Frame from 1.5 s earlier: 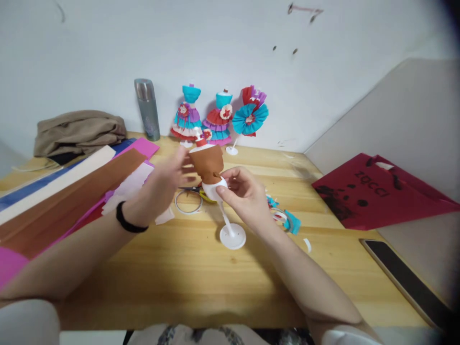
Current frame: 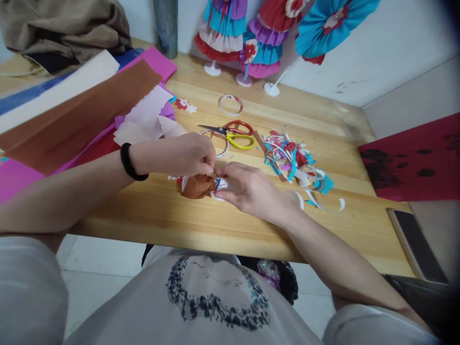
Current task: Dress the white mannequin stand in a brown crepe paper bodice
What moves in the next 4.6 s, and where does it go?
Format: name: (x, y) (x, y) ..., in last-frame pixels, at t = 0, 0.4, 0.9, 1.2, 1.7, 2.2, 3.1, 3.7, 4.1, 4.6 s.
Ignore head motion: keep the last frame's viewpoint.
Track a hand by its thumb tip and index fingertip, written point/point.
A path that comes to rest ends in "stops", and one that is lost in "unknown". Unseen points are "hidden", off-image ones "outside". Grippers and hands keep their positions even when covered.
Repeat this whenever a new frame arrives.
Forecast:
white mannequin stand: (221, 191) (227, 186) (231, 183) (230, 183) (234, 178) (236, 179) stops
brown crepe paper bodice: (198, 185) (204, 180) (205, 176) (207, 178) (215, 172) stops
left hand: (214, 158)/(217, 159) (222, 166)/(217, 167) (209, 159)/(209, 165) (211, 172)/(205, 175) (224, 158)/(216, 168) (219, 163)/(213, 170) (218, 166)/(215, 170) (219, 165)/(215, 169) (222, 167)/(217, 169) (223, 167)/(217, 170)
right hand: (214, 190)/(210, 176) (223, 177)/(219, 171) (221, 165)/(221, 169) (221, 167)/(220, 173) (225, 162)/(223, 166) (226, 162)/(228, 166) (231, 163)/(228, 164) (230, 164)/(230, 167) (226, 161)/(231, 164) (231, 166)/(234, 169)

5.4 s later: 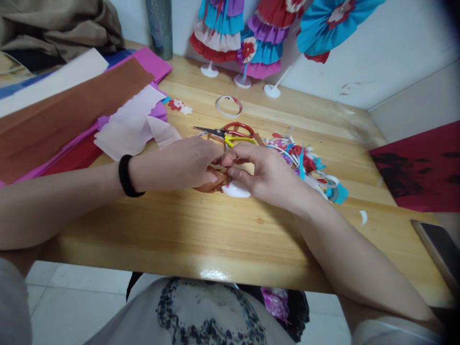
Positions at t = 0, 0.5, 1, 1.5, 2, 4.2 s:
right hand: (231, 171)/(225, 173) (225, 165)/(225, 171) (225, 167)/(221, 172) (223, 163)/(217, 173) (219, 163)/(219, 175) (222, 170)/(223, 178)

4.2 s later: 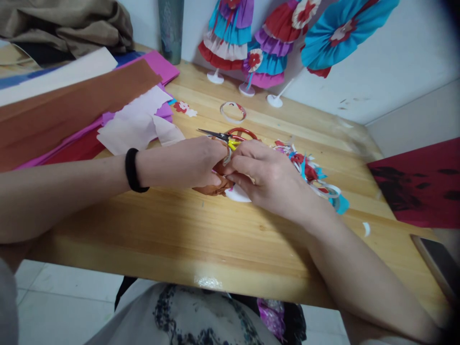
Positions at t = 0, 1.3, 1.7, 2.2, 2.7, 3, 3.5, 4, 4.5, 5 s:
left hand: (223, 176)/(222, 179) (226, 178)/(215, 178) (223, 179)/(214, 177) (222, 180)/(217, 179) (222, 178)/(217, 180) (221, 178)/(212, 183) (217, 173)/(212, 181) (217, 173)/(215, 182) (217, 174)/(209, 179) (212, 173)/(211, 182)
right hand: (227, 172)/(227, 181) (227, 171)/(226, 179) (232, 178)/(228, 184) (234, 180)/(226, 192) (237, 182)/(230, 197) (236, 182)/(227, 196) (234, 180)/(224, 188) (233, 185)/(222, 198) (230, 182)/(221, 191) (230, 183)/(224, 196)

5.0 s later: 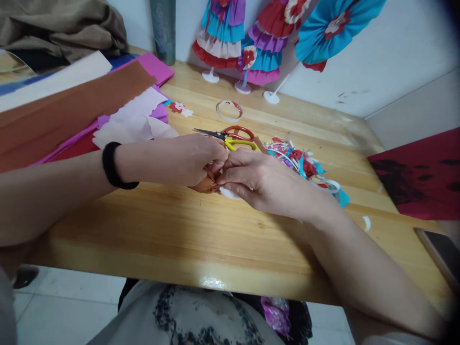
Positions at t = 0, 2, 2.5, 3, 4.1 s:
white mannequin stand: (230, 193) (234, 189) (234, 182) (235, 176) (269, 101)
brown crepe paper bodice: (206, 183) hidden hidden (205, 166) (297, 34)
right hand: (226, 182)/(221, 195) (241, 177)/(234, 185) unknown

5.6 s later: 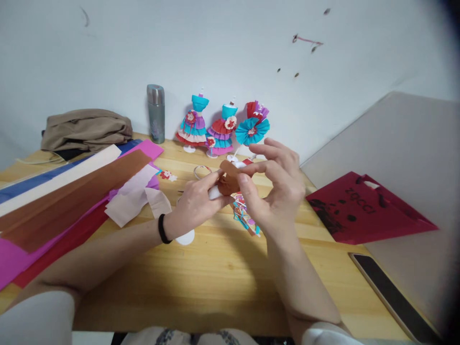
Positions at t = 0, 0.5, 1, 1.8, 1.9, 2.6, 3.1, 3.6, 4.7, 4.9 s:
brown crepe paper bodice: (230, 177) (231, 179) (229, 173) (216, 163) (216, 163) (211, 159) (212, 160) (215, 160) (211, 164) (211, 165)
left hand: (233, 196)/(233, 180) (233, 199)/(232, 183) (230, 192)/(229, 180) (223, 183)/(221, 177) unknown
right hand: (240, 172)/(241, 178) (241, 165)/(243, 178) (263, 169)/(273, 156) (212, 195)/(210, 174) (216, 192)/(212, 177) (215, 190)/(213, 181) (213, 190)/(214, 179) (213, 192)/(211, 185) (212, 196)/(207, 188) (212, 197)/(206, 188)

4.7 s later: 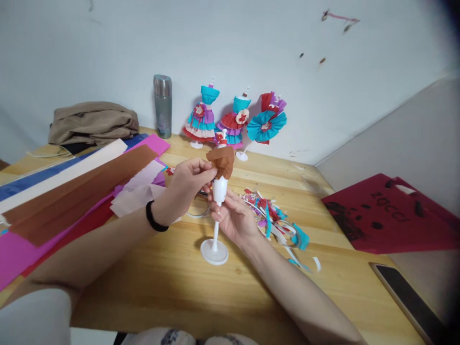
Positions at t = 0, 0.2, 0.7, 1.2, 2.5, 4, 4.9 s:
white mannequin stand: (219, 191) (219, 191) (220, 190) (219, 192) (221, 190) (225, 197) (215, 200)
brown crepe paper bodice: (221, 162) (221, 163) (222, 163) (221, 165) (223, 163) (227, 171) (214, 178)
left hand: (218, 171)/(214, 174) (217, 170)/(213, 172) (218, 173)/(212, 176) (222, 173)/(218, 175) (223, 169)/(216, 172) (231, 178)/(222, 189) (211, 168)/(214, 181)
right hand: (221, 197)/(216, 188) (221, 198)/(215, 188) (221, 197)/(215, 186) (222, 197)/(216, 186) (222, 195)/(218, 183) (233, 184)/(217, 193) (220, 187)/(209, 193)

